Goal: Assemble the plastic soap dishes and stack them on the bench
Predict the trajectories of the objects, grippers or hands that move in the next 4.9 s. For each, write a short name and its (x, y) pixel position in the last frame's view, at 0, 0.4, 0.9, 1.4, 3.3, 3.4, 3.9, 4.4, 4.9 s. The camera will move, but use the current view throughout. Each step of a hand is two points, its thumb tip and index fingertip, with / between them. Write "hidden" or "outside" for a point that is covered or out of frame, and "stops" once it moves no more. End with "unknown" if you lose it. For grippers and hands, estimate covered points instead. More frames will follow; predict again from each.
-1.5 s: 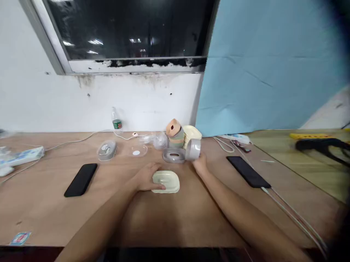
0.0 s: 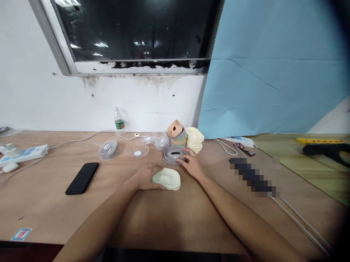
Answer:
cream soap dish base: (166, 179) (166, 178) (165, 177) (163, 175) hidden (133, 149) stops
grey slotted soap dish insert: (109, 151) (109, 151) (109, 151) (109, 151) (109, 151) (109, 151) (111, 151) (112, 146) (158, 171)
clear lid with printed label: (108, 148) (108, 148) (108, 148) (108, 148) (108, 148) (108, 148) (111, 148) (112, 143) (157, 167)
right hand: (179, 160)/(179, 159) (177, 161)/(178, 161) (178, 161)/(179, 158) (177, 161)/(178, 154) (172, 166)/(171, 166) stops

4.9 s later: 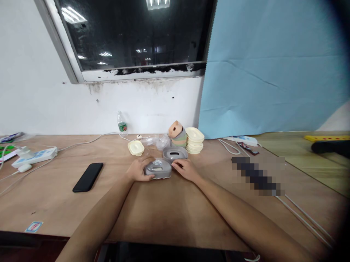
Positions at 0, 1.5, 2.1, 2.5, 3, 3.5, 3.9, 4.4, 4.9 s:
cream soap dish base: (136, 148) (140, 148) (142, 146) (149, 146) (149, 147) (154, 147) (172, 151) (204, 130) (195, 130)
grey slotted soap dish insert: (158, 170) (158, 174) (158, 174) (158, 174) (158, 174) (159, 175) (165, 174) stops
left hand: (153, 177)/(156, 160) (142, 159)/(138, 155) (146, 160)/(141, 153) (150, 162)/(147, 151) (150, 160)/(148, 153) (152, 162)/(149, 148) (167, 177)/(164, 155) (166, 176)/(166, 165) (166, 176)/(167, 165)
right hand: (173, 164)/(172, 166) (173, 164)/(173, 168) (173, 164)/(173, 168) (173, 164)/(173, 167) (173, 164)/(173, 167) (172, 172)/(168, 165) (174, 167)/(176, 160) (209, 137)/(212, 131) (206, 129)/(204, 128)

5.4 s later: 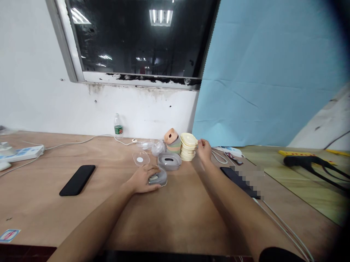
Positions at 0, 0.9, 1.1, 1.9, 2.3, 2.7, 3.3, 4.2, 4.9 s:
grey slotted soap dish insert: (156, 177) (154, 179) (154, 179) (154, 179) (154, 179) (154, 179) (159, 174) (156, 161) (160, 164)
cream soap dish base: hidden (154, 183) (154, 183) (154, 184) (154, 183) (154, 183) (159, 179) (161, 180) (162, 181)
clear lid with printed label: (155, 173) (140, 154) (133, 155) (140, 158) (141, 158) (135, 155) (131, 153) stops
clear lid with round sticker: (141, 159) (141, 159) (141, 159) (141, 159) (141, 160) (135, 157) (131, 155) stops
left hand: (161, 188)/(162, 173) (136, 155)/(135, 150) (125, 153)/(127, 151) (133, 155)/(132, 153) (145, 167)/(142, 157) (139, 161)/(133, 156) (156, 183)/(157, 163) (147, 164)/(147, 163) (147, 162)/(151, 158)
right hand: (200, 141)/(200, 140) (174, 171)/(174, 161) (173, 171)/(172, 163) (167, 182)/(165, 169) (167, 181)/(164, 172) (166, 185)/(163, 176) (167, 181)/(167, 177) (171, 176)/(171, 165) (172, 173)/(169, 171)

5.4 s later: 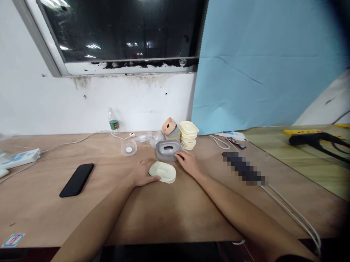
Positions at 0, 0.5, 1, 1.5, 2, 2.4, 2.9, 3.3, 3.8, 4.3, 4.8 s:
cream soap dish base: (162, 172) (163, 172) (159, 166) (163, 158) (188, 135) (194, 133) (204, 122) (189, 122) (189, 126) stops
left hand: (160, 178)/(158, 162) (160, 181)/(159, 161) (155, 168)/(152, 155) (152, 165)/(151, 153) (155, 168)/(156, 161) (156, 170)/(157, 165) (156, 170)/(156, 165) (155, 170)/(155, 166) (155, 169)/(155, 164) (145, 159)/(141, 157) (147, 165)/(143, 159)
right hand: (177, 155)/(174, 155) (176, 156)/(174, 153) (174, 165)/(167, 160) (177, 160)/(174, 157) (194, 145)/(195, 147) (196, 144)/(200, 144) (200, 131)/(202, 128) (195, 130)/(193, 127) (189, 145)/(186, 146) (181, 157)/(180, 157) (180, 157)/(180, 157)

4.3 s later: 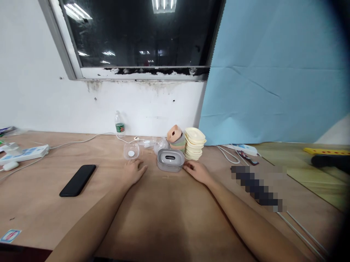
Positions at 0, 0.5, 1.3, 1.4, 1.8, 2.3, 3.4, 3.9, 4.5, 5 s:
cream soap dish base: hidden hidden hidden hidden hidden hidden hidden hidden (211, 144) (217, 168)
cream soap dish base: (195, 135) (195, 135) (195, 135) (195, 135) (195, 135) (195, 135) (195, 135) (194, 134) (194, 133) (161, 173)
left hand: (146, 165)/(143, 162) (148, 171)/(145, 164) (149, 173)/(145, 164) (150, 173)/(145, 164) (149, 173)/(145, 164) (150, 173)/(145, 164) (150, 173)/(146, 164) (150, 173)/(145, 164) (149, 173)/(145, 164) (148, 170)/(146, 165)
right hand: (185, 166)/(184, 166) (184, 167)/(184, 167) (184, 167)/(184, 166) (184, 167)/(184, 167) (184, 166)/(183, 167) (184, 166)/(184, 167) (183, 165)/(180, 160) (197, 142)/(201, 136) (197, 144)/(196, 141) (176, 187)/(172, 184)

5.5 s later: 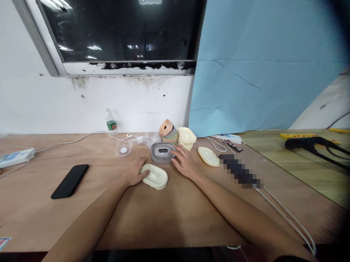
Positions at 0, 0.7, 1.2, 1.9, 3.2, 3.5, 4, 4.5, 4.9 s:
grey slotted soap dish insert: (163, 151) (158, 157) (155, 166) (155, 173) (153, 172) stops
clear lid with printed label: (124, 148) (124, 148) (124, 148) (124, 148) (124, 148) (124, 148) (124, 147) (128, 148) (145, 154)
left hand: (148, 171)/(147, 159) (149, 169)/(145, 150) (141, 162)/(142, 153) (144, 166)/(149, 159) (149, 167)/(151, 162) (149, 167)/(150, 162) (132, 156)/(129, 150) (126, 154)/(125, 152) (136, 159)/(134, 150)
right hand: (173, 159)/(170, 152) (172, 164)/(171, 164) (167, 170)/(168, 157) (164, 166)/(161, 165) (174, 156)/(175, 147) (173, 157)/(172, 154) (173, 158)/(175, 147) (173, 157)/(174, 148) (168, 168)/(167, 152)

